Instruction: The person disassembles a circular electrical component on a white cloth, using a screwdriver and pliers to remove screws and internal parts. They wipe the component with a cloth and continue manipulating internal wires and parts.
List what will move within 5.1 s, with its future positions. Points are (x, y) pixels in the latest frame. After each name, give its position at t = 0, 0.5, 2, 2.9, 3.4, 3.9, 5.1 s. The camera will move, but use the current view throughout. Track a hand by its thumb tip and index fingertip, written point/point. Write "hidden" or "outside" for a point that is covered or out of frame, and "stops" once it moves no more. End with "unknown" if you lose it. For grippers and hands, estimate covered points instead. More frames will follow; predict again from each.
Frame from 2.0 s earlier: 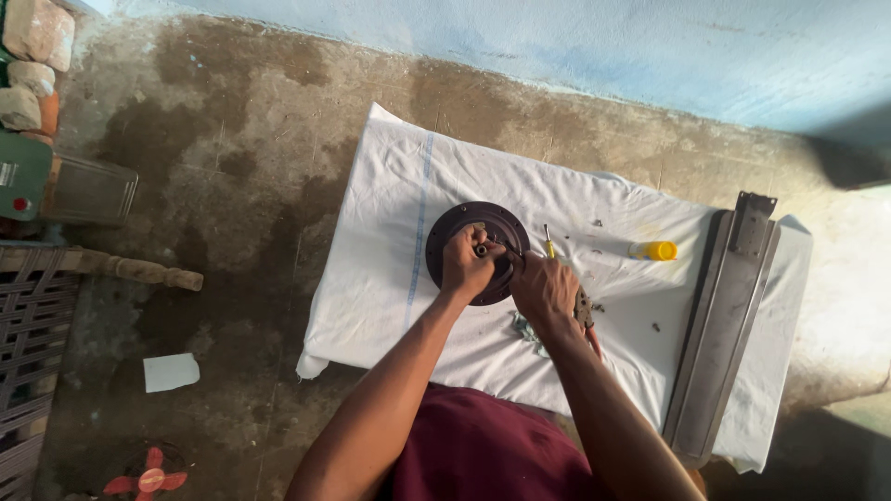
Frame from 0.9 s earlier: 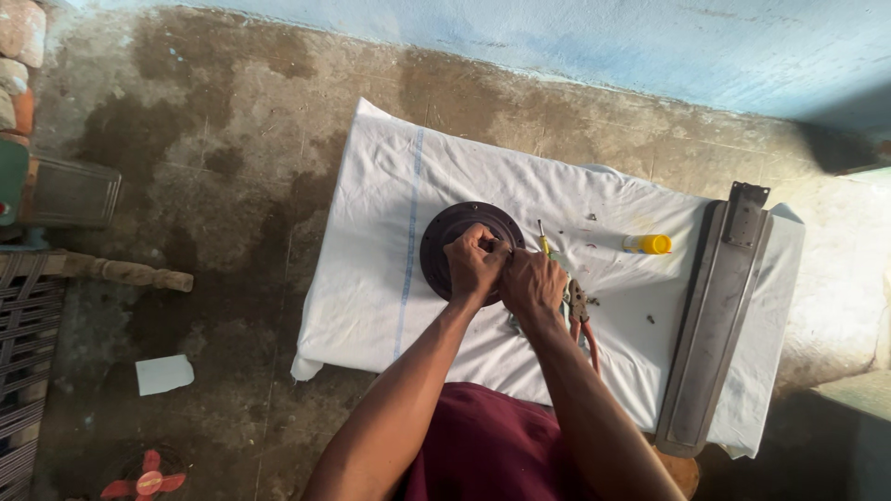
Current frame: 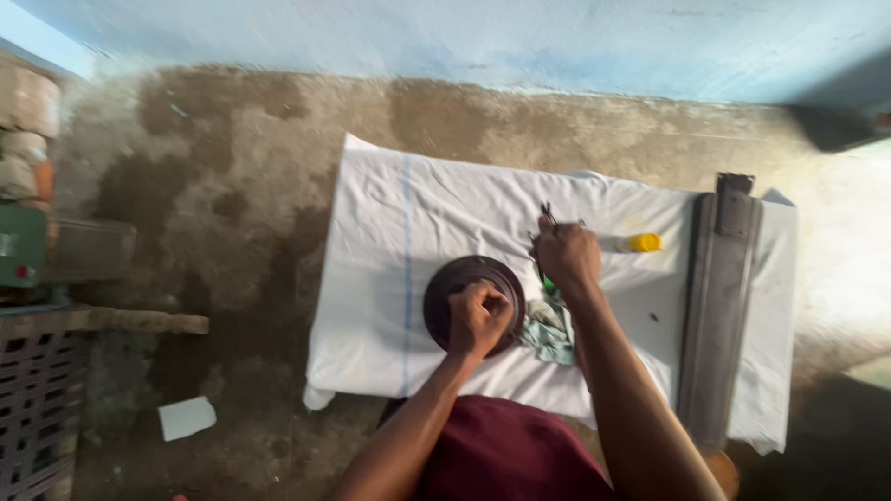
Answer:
red-handled wire cutter: (547, 230) (534, 264) (525, 280) (500, 276) (498, 274) (498, 273) (527, 256)
left hand: (506, 296)/(497, 300) (494, 274)/(492, 280) (490, 257)/(497, 258) (490, 262)/(487, 258) (486, 258)/(483, 257) (488, 258)/(484, 257) (484, 252)/(487, 255)
right hand: (539, 214)/(534, 242) (535, 257)/(527, 280) (520, 284)/(524, 293) (501, 280)/(509, 289) (500, 276)/(506, 287) (502, 271)/(513, 270) (525, 251)/(533, 265)

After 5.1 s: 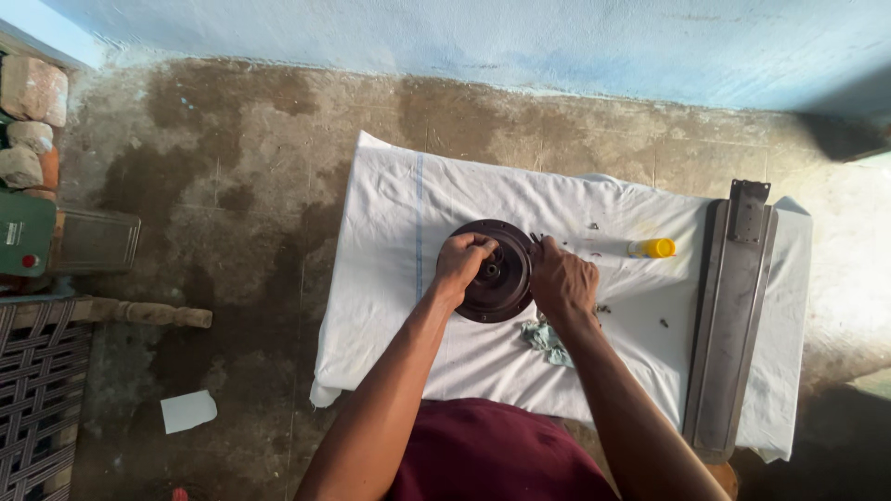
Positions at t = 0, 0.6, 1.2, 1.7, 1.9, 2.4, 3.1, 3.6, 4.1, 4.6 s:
red-handled wire cutter: (536, 248) (510, 262) (508, 261) (506, 256) (513, 256) (529, 257) (552, 259) (534, 281) (532, 277) hidden
left hand: (492, 244)/(495, 247) (498, 255)/(499, 248) (500, 252)/(496, 252) (497, 248)/(496, 247) (489, 239)/(495, 246) (489, 237)/(490, 252) (495, 268)/(501, 275) (514, 285)/(500, 269) (518, 276)/(508, 274) (509, 270)/(506, 267)
right hand: (534, 242)/(542, 257) (512, 264)/(519, 269) (509, 256)/(514, 269) (508, 252)/(515, 263) (502, 249)/(509, 253) (495, 261)/(505, 261) (550, 255)/(550, 262) (515, 279)/(518, 277) (520, 274)/(518, 278) (537, 291)/(541, 286)

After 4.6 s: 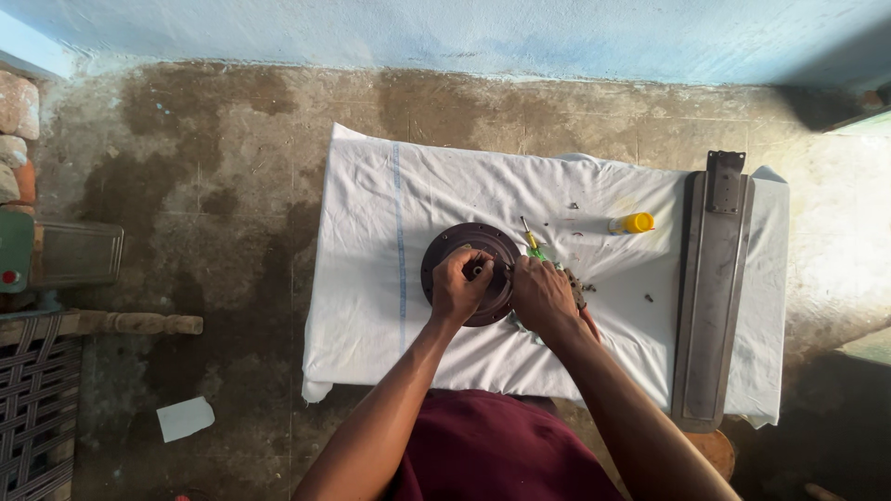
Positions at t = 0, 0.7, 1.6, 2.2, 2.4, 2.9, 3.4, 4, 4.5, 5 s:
red-handled wire cutter: hidden hidden hidden hidden (583, 241) hidden hidden hidden hidden (546, 322)
left hand: (491, 261)/(487, 259) (491, 262)/(485, 261) (479, 255)/(483, 257) (464, 274)/(464, 277) (475, 273)/(473, 278) (503, 257)/(502, 259) (467, 253)/(481, 245) (479, 268)/(478, 240) (479, 270)/(467, 234) (483, 269)/(466, 235)
right hand: (520, 281)/(525, 275) (514, 276)/(518, 271) (500, 254)/(509, 269) (661, 153)/(665, 157) (575, 247)/(583, 238) (534, 287)/(544, 280) (519, 278)/(522, 270) (483, 270)/(480, 263) (488, 267)/(490, 264) (512, 258)/(517, 250)

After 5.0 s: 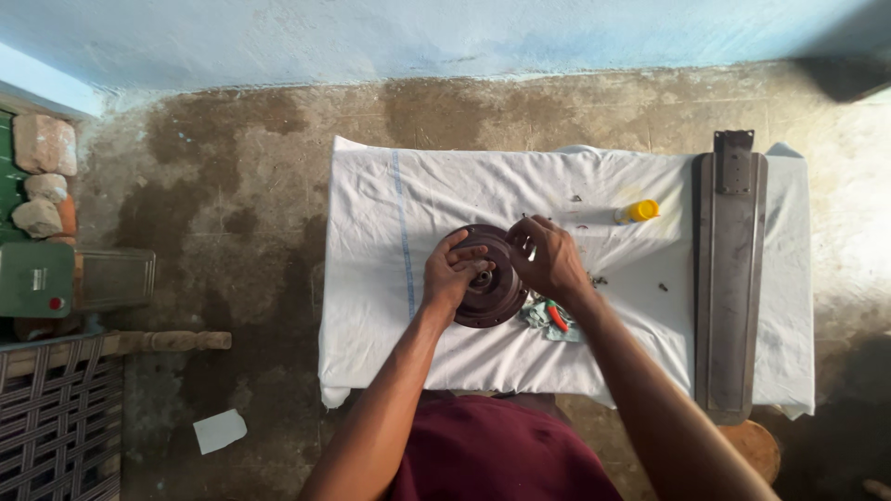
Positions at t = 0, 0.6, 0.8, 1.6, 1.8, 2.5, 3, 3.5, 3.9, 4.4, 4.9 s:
right hand: (507, 250)/(512, 242) (504, 264)/(510, 266) (513, 271)/(517, 274) (511, 272)/(513, 273) (523, 263)/(524, 261) (513, 255)/(516, 266) (491, 259)/(487, 249) (496, 267)/(502, 261) (512, 255)/(514, 251) (502, 270)/(498, 267) (500, 266)/(497, 256)

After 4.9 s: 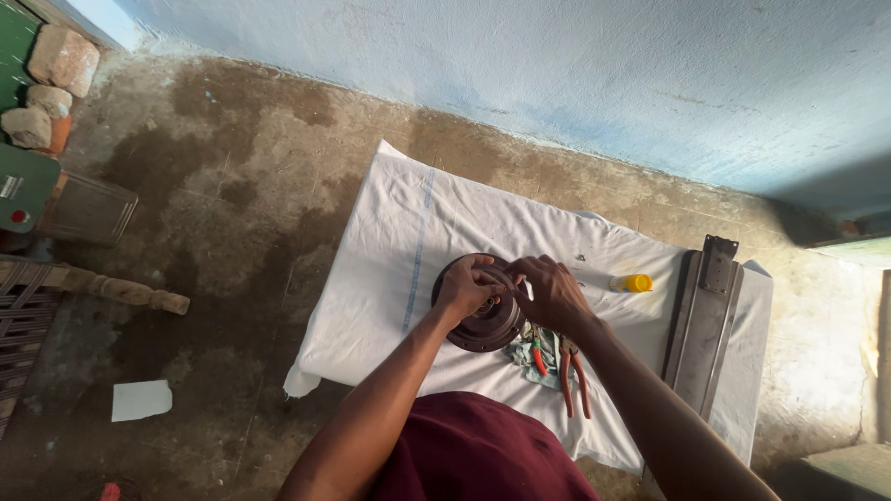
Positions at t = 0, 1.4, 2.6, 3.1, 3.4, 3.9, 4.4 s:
right hand: (511, 289)/(511, 279) (501, 288)/(503, 282) (501, 282)/(498, 277) (507, 270)/(517, 280) (505, 287)/(501, 278) (506, 283)/(507, 282) (515, 269)/(519, 286)

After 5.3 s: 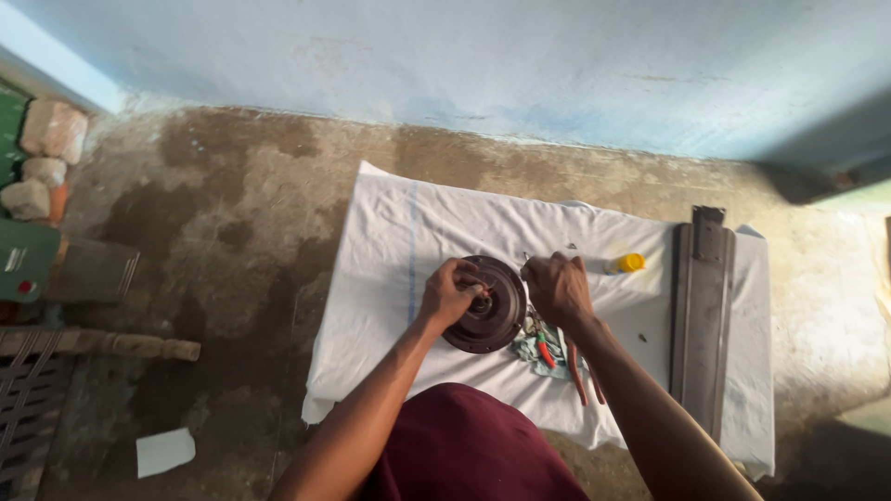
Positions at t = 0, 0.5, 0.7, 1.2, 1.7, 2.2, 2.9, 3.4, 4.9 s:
grey-green rag: (537, 352) (537, 352) (536, 333) (544, 342) (582, 328) (644, 338) (647, 330) stops
small off-white plastic connector: hidden (562, 306) (562, 306) (562, 306) hidden hidden hidden hidden (582, 311)
left hand: (479, 287)/(474, 269) (499, 314)/(485, 282) (493, 305)/(480, 283) (492, 301)/(479, 284) (493, 300)/(481, 283) (493, 300)/(481, 285) (492, 304)/(480, 283) (487, 305)/(478, 284) (563, 288)/(556, 286)
right hand: (525, 271)/(532, 282) (580, 340)/(591, 331) (540, 347)/(573, 322) (552, 336)/(554, 317) (611, 332)/(608, 326) (669, 342)/(666, 345) (568, 333)/(567, 321) (576, 334)/(571, 323) (593, 310)/(584, 302)

